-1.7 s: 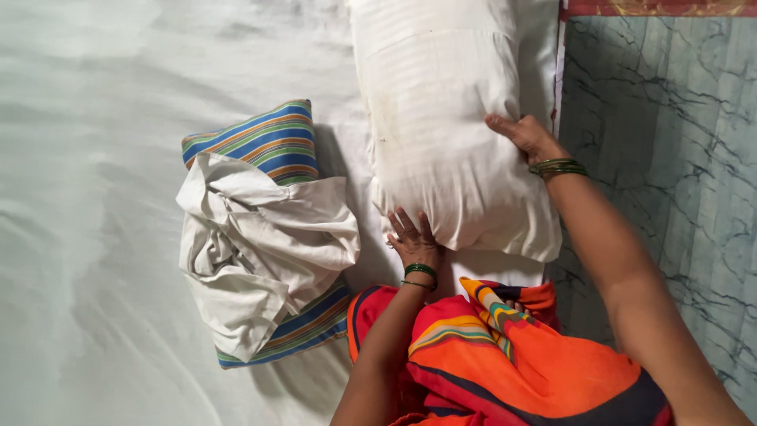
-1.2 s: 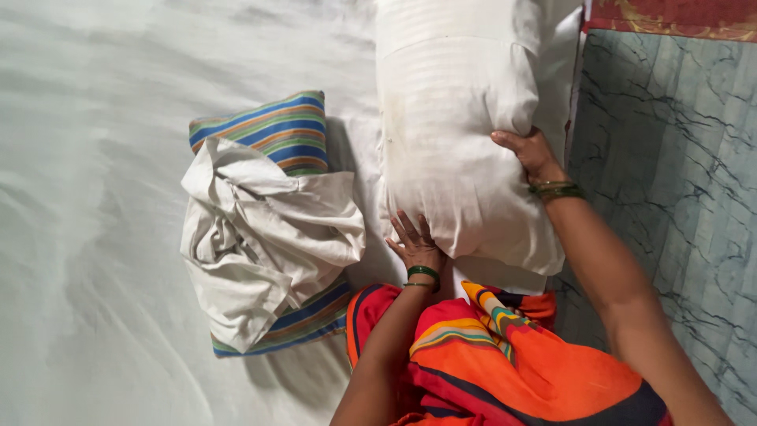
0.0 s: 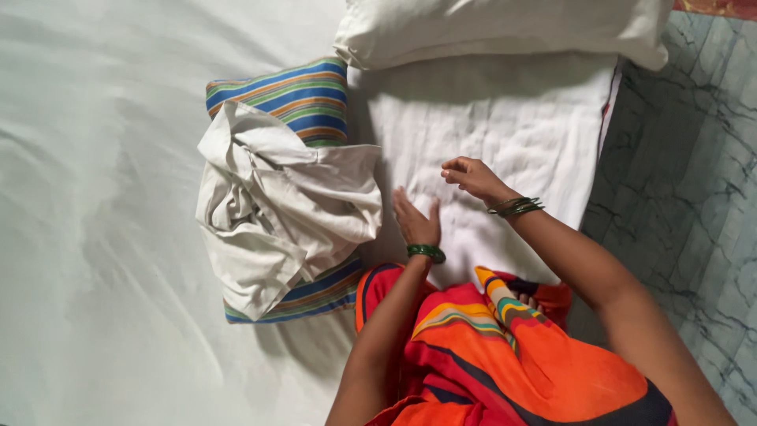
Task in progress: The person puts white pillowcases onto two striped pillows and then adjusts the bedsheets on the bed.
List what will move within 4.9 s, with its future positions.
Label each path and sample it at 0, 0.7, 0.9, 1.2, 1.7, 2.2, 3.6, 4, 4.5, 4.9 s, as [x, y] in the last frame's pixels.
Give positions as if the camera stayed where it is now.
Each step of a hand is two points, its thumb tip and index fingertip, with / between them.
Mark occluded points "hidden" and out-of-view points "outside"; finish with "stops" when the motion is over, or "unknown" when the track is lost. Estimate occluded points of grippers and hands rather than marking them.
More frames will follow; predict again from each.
white pillowcase: [282, 204] [338, 196] [377, 199] [412, 184] [481, 160] [496, 188] [637, 105] [542, 126] [490, 189] [494, 191]
left hand: [434, 200]/[398, 189] [483, 204]/[483, 196] [537, 238]/[531, 237] [534, 231]/[534, 211] [500, 137]/[475, 139] [433, 132]/[438, 139] [419, 76]/[423, 61] [404, 164]/[404, 171] [432, 252]/[421, 246] [426, 164]/[390, 152]
right hand: [444, 171]/[442, 167] [476, 170]/[472, 166] [505, 186]/[517, 164] [551, 150]/[550, 145] [588, 167]/[587, 151] [546, 187]/[556, 175] [706, 78]/[724, 52] [621, 156]/[610, 157] [552, 258]/[554, 255] [535, 197]/[540, 183]

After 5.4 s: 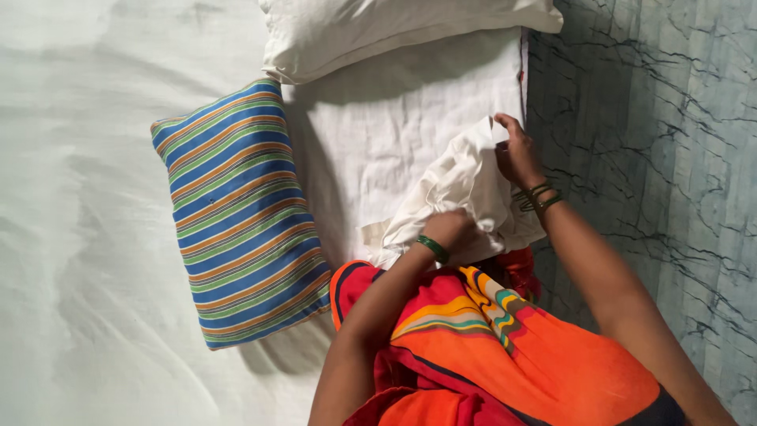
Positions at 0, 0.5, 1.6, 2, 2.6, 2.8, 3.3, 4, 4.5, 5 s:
white pillowcase: [458, 195] [455, 205] [484, 116] stops
blue striped pillow: [240, 214] [240, 214] [240, 214] [235, 215] [308, 179] [356, 158] [431, 172] [417, 179] stops
left hand: [474, 228]/[467, 223] [457, 220]/[448, 194] [315, 201]/[278, 174] [279, 206]/[247, 181] [263, 202]/[242, 194] [285, 194]/[277, 179] [369, 171]/[374, 166] [390, 186]/[354, 178] [391, 190]/[382, 179] [394, 197]/[373, 180]
right hand: [491, 146]/[496, 120] [461, 170]/[457, 125] [456, 165]/[459, 133] [480, 156]/[479, 138] [457, 154]/[448, 145] [469, 161]/[448, 133] [490, 161]/[494, 146] [393, 206]/[421, 142] [400, 182]/[418, 135] [410, 169]/[426, 134]

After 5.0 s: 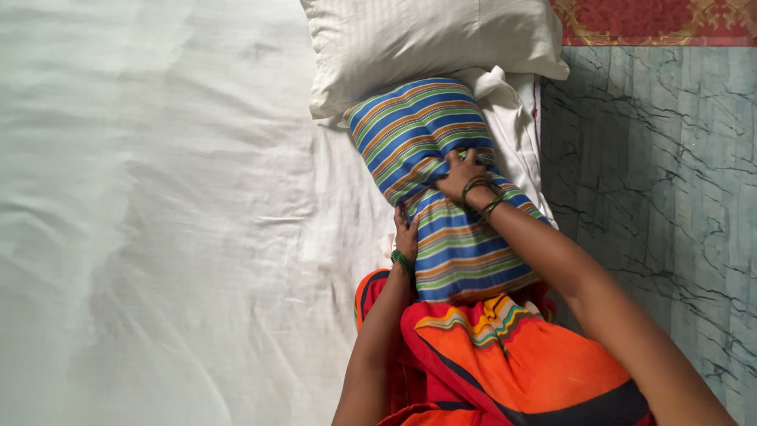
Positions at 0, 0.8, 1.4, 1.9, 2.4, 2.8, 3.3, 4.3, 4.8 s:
white pillowcase: [511, 130] [511, 130] [512, 129] [396, 158] [448, 167] [461, 136] [459, 132] [467, 128] [474, 122]
blue striped pillow: [444, 189] [446, 186] [444, 185] [478, 178] [599, 171] [530, 262] [522, 265] [512, 261] [505, 257]
left hand: [417, 212]/[397, 197] [420, 208]/[406, 190] [410, 208]/[409, 206] [432, 225]/[425, 213] [434, 225]/[435, 216] [426, 229]/[425, 223] [419, 197]/[415, 199] [400, 168]/[394, 170] [407, 165]/[399, 164]
right hand: [434, 185]/[449, 157] [433, 188]/[446, 159] [443, 183]/[453, 160] [500, 174]/[512, 154] [644, 186]/[657, 148] [578, 275]/[575, 253] [561, 286]/[560, 259] [555, 291]/[552, 259] [546, 270]/[545, 244]

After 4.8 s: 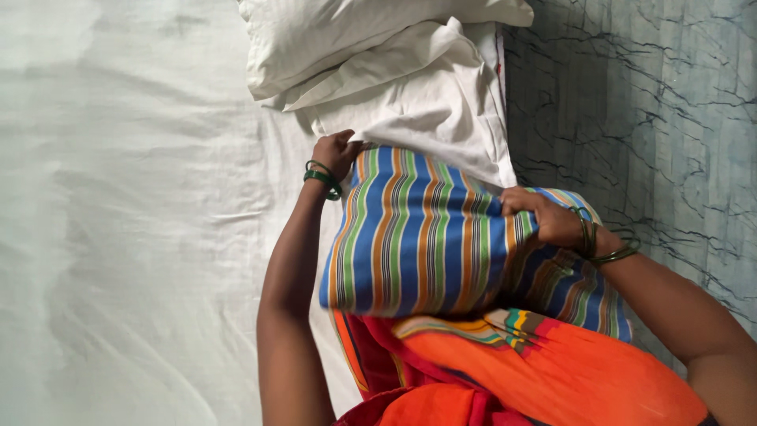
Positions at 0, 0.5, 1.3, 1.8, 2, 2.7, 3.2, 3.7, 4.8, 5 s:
white pillowcase: [408, 101] [391, 71] [373, 70] [383, 99] [404, 113] [369, 113] [370, 111] [343, 128] [348, 135] [349, 144]
blue striped pillow: [467, 240] [473, 186] [480, 177] [504, 177] [519, 163] [480, 207] [479, 206] [476, 226] [475, 222] [482, 228]
left hand: [361, 144]/[354, 143] [318, 150]/[325, 146] [368, 122]/[366, 113] [439, 171]/[439, 161] [474, 204]/[474, 197] [404, 187]/[387, 169] [411, 147]/[407, 134] [392, 133]/[389, 112] [411, 122]/[403, 113] [421, 128]/[413, 123]
right hand: [512, 248]/[511, 220] [506, 172]/[521, 153] [396, 208]/[376, 185] [402, 180]/[397, 152] [402, 163]/[399, 141] [453, 130]/[455, 124] [459, 131]/[469, 138] [426, 186]/[437, 165] [409, 177]/[434, 137] [407, 194]/[434, 175]

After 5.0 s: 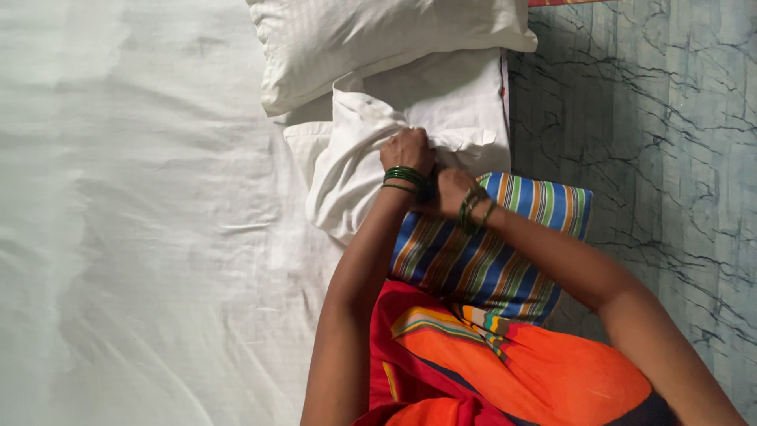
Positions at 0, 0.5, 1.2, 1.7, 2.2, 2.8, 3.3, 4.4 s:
white pillowcase: [357, 160] [387, 175] [428, 101] [409, 79] [405, 86] [417, 147] [409, 143] [451, 107]
blue striped pillow: [485, 246] [514, 253] [461, 227] [459, 188] [481, 201] [532, 210] [512, 214] [493, 261]
left hand: [428, 146]/[420, 142] [489, 213]/[486, 213] [407, 196]/[345, 160] [401, 152]/[380, 144] [447, 155]/[453, 121] [479, 235]/[494, 196] [428, 236]/[399, 211] [501, 212]/[502, 202]
right hand: [412, 210]/[440, 192] [455, 203]/[455, 205] [521, 126]/[525, 105] [493, 127]/[494, 113] [435, 146]/[433, 124] [454, 173]/[453, 157] [436, 176]/[436, 161] [486, 122]/[489, 110]

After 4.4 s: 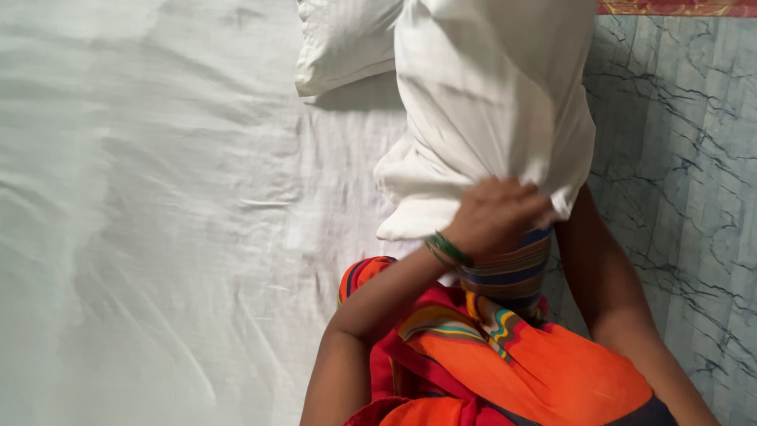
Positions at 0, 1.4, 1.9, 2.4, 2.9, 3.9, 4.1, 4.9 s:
white pillowcase: [491, 106] [367, 164] [362, 153] [419, 118] [429, 116] [434, 138] [436, 148] [430, 149]
blue striped pillow: [511, 266] [485, 295] [481, 292] [476, 233] [462, 236] hidden hidden hidden
left hand: [534, 217]/[536, 207] [506, 229]/[511, 223] [403, 241]/[361, 225] [452, 198]/[430, 159] [449, 221]/[429, 179] [474, 260]/[473, 247] [398, 189]/[379, 177] [371, 229]/[365, 230]
right hand: [521, 126]/[526, 114] [439, 209]/[437, 196] [448, 176]/[447, 165] [455, 164]/[454, 160] [487, 190]/[488, 184] [455, 228]/[449, 219] [472, 228]/[467, 224] [451, 177]/[483, 140]

